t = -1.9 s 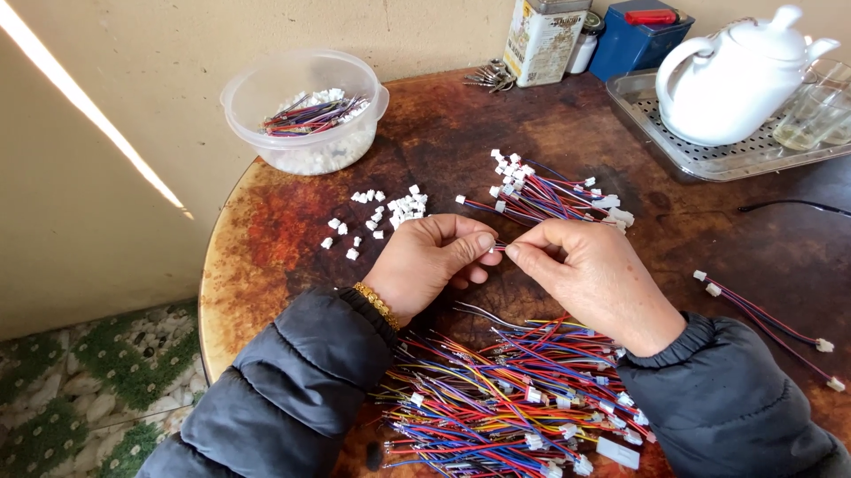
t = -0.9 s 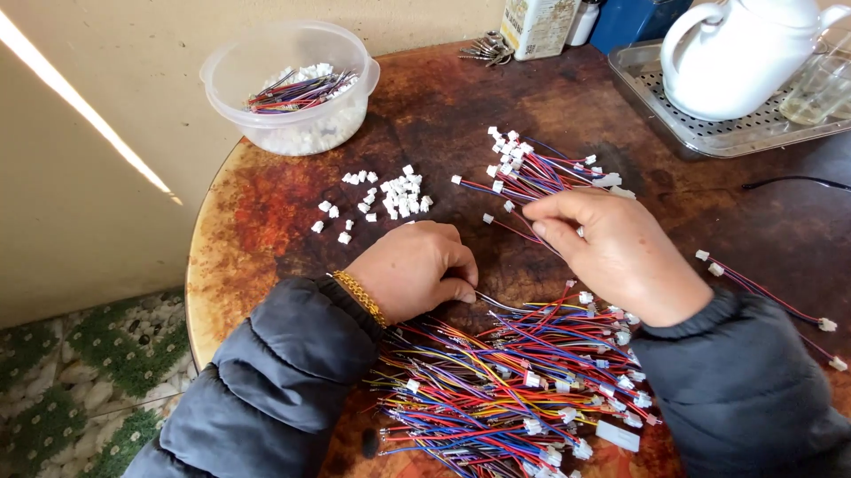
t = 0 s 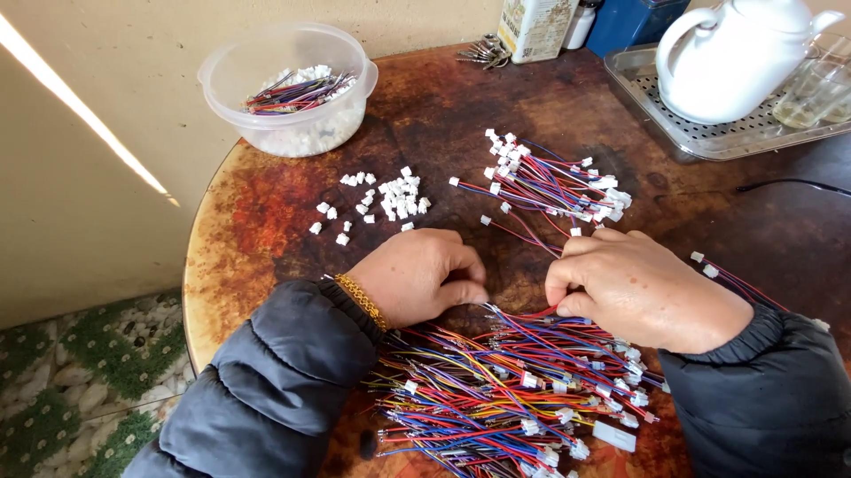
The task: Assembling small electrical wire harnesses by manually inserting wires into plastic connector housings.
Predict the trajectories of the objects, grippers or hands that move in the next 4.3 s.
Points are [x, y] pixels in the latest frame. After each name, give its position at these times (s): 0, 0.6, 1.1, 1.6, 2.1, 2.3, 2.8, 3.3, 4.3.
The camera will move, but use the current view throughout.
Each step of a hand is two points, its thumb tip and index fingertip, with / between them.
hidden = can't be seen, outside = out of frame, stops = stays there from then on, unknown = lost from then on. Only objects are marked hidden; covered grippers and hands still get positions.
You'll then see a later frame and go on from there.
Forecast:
red wire pair: [535, 315] [532, 249] [516, 237] [522, 224] [522, 242] [501, 234] [522, 219] [510, 215] [496, 221]
left hand: [484, 297]/[479, 288] [504, 278]/[500, 273] [480, 247]/[489, 254] [479, 294]/[485, 302] [470, 240]/[466, 254] [483, 235]/[480, 246] [399, 199]/[407, 188] [431, 238]/[434, 236] [465, 222]/[480, 205]
right hand: [561, 300]/[564, 311] [566, 249]/[558, 248] [562, 243]/[544, 235] [565, 229]/[555, 230] [555, 246]/[545, 245] [505, 243]/[503, 231] [540, 226]/[542, 232] [527, 225]/[526, 221] [510, 224]/[507, 224]

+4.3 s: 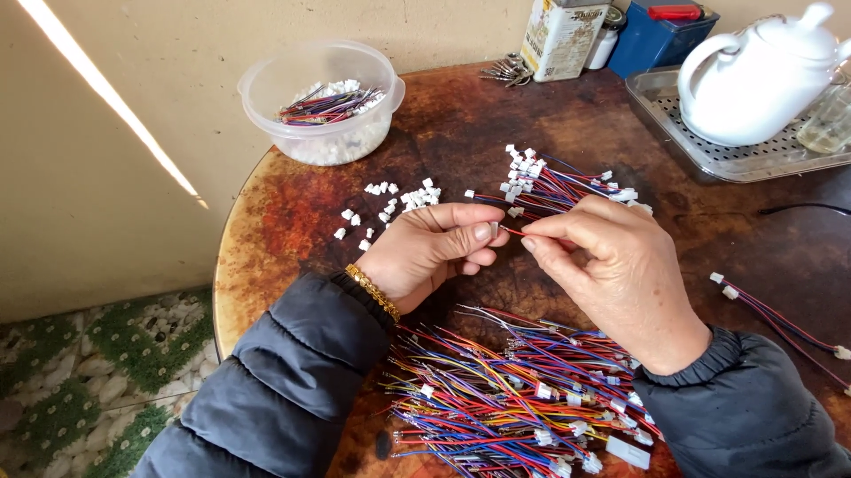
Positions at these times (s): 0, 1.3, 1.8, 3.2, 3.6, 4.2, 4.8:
red wire pair: [516, 232] [517, 248] [513, 245] [528, 236] [530, 242] stops
red and dark wire pair: hidden hidden hidden [502, 318] [511, 312] [503, 280] [535, 235]
small white connector housing: [493, 228] [506, 245] [503, 242] [510, 232] stops
left hand: [485, 232]/[500, 217] [500, 253]/[506, 238] [498, 252]/[504, 236] [488, 244]/[495, 230] [487, 310]/[481, 296] [483, 279]/[472, 280] [484, 244]/[487, 234]
right hand: [529, 236]/[527, 236] [530, 249]/[532, 265] [523, 250]/[520, 250] [539, 239]/[539, 233] [548, 238]/[539, 227] [519, 271]/[511, 274] [534, 248]/[529, 254]

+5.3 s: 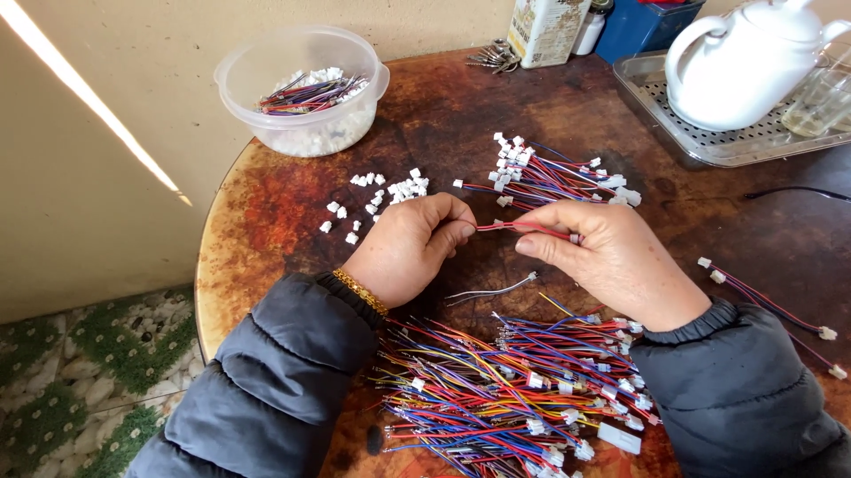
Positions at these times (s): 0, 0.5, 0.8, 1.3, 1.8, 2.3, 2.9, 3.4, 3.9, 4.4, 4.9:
red and dark wire pair: [521, 226] [501, 247] [499, 243] [503, 233] [505, 234] [506, 231] [504, 233] stops
left hand: [470, 226]/[472, 231] [463, 229]/[464, 233] [472, 235]/[475, 243] [447, 190]/[447, 182] [420, 255]/[418, 243] [445, 235]/[444, 239] [469, 215]/[481, 214] [471, 218]/[485, 224] stops
right hand: [520, 239]/[512, 231] [528, 251]/[527, 261] [510, 250]/[511, 243] [518, 242]/[518, 247] [521, 240]/[524, 252] stops

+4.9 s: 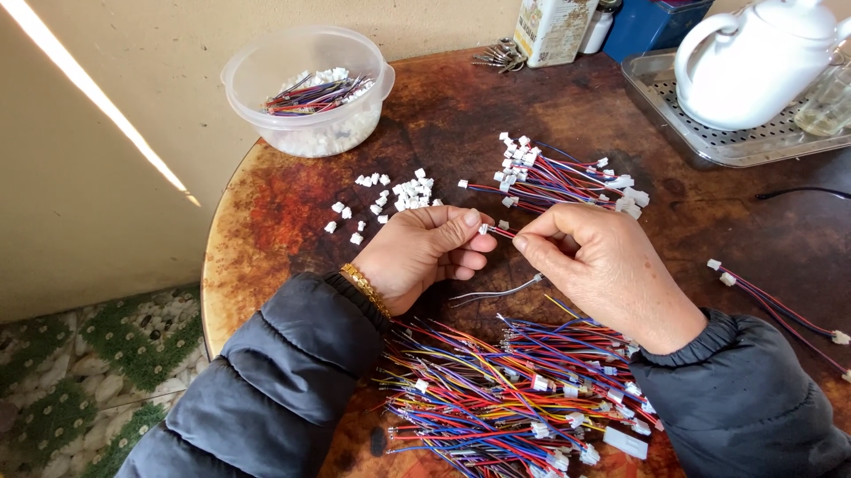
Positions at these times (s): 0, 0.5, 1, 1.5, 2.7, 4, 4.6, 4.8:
red and dark wire pair: [503, 234] [502, 234] [502, 240] [501, 240] [524, 232] hidden hidden hidden
white and lilac wire pair: [497, 293] [497, 293] [497, 293] [497, 293] [494, 294] [506, 236] stops
small white connector housing: [483, 228] [485, 229] [488, 235] hidden [506, 213] stops
left hand: [477, 220]/[488, 227] [479, 221]/[488, 226] [486, 228]/[489, 236] [489, 227]/[490, 239] [481, 285]/[462, 281] [493, 235]/[491, 240] [428, 234]/[422, 223] [430, 233]/[420, 230]
right hand: [521, 243]/[526, 258] [519, 242]/[525, 259] [514, 248]/[521, 264] [514, 247]/[519, 263] [506, 301]/[506, 287] [516, 246]/[516, 247] [528, 236]/[531, 250] [526, 238]/[530, 253]

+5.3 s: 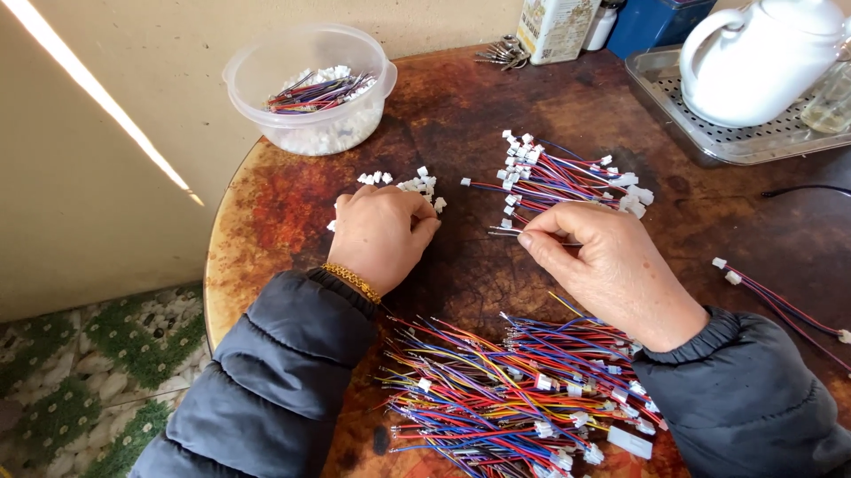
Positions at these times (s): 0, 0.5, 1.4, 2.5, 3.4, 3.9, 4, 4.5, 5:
small white connector housing: hidden hidden hidden [490, 220] [495, 223] [493, 223] [496, 226] [500, 231] [506, 234]
left hand: [429, 220]/[424, 234] [475, 216]/[483, 221] [437, 205]/[436, 193] [480, 215]/[488, 219] [485, 218]/[490, 223] [484, 217]/[489, 229] [490, 220]/[491, 232] [494, 225]/[496, 246] [499, 228]/[498, 253]

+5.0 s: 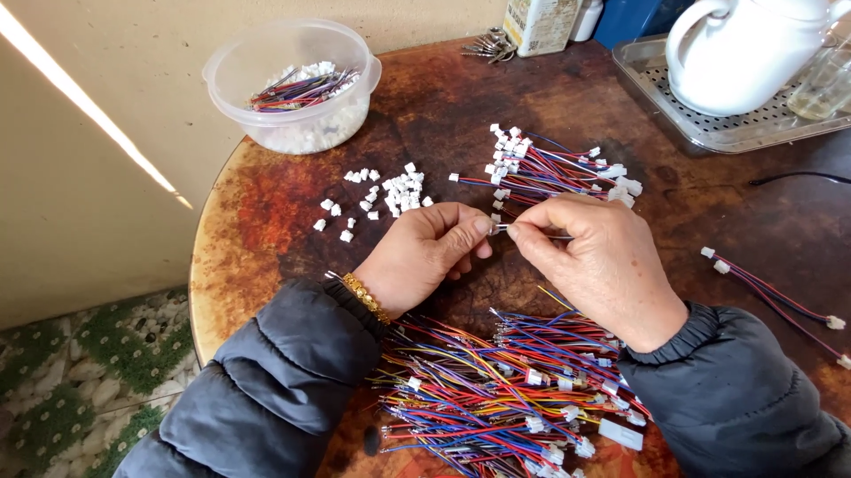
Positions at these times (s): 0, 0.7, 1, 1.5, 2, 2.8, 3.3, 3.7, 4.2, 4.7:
white and lilac wire pair: [503, 227] [528, 213] [527, 226] [527, 226] [527, 226] hidden hidden hidden hidden hidden
yellow and blue wire pair: [558, 300] [558, 300] [558, 300] [548, 278] [519, 260] [504, 237] [506, 238] [503, 240] stops
small white connector housing: [493, 228] [513, 211] [505, 222] stops
left hand: [487, 222]/[486, 248] [474, 224]/[475, 213] [479, 236]/[487, 230] [496, 253]/[501, 257] [509, 266]/[513, 255] [420, 185]/[418, 179] [416, 206]/[415, 205] [427, 238]/[406, 233] [474, 228]/[481, 238] [473, 231]/[482, 241]
right hand: [518, 227]/[519, 240] [540, 217]/[542, 216] [538, 236]/[541, 234] [543, 282]/[555, 290] [524, 269]/[537, 290] [519, 243]/[520, 251] [519, 244]/[520, 254] [517, 247]/[521, 257] [516, 246]/[518, 256] [508, 253]/[509, 258]

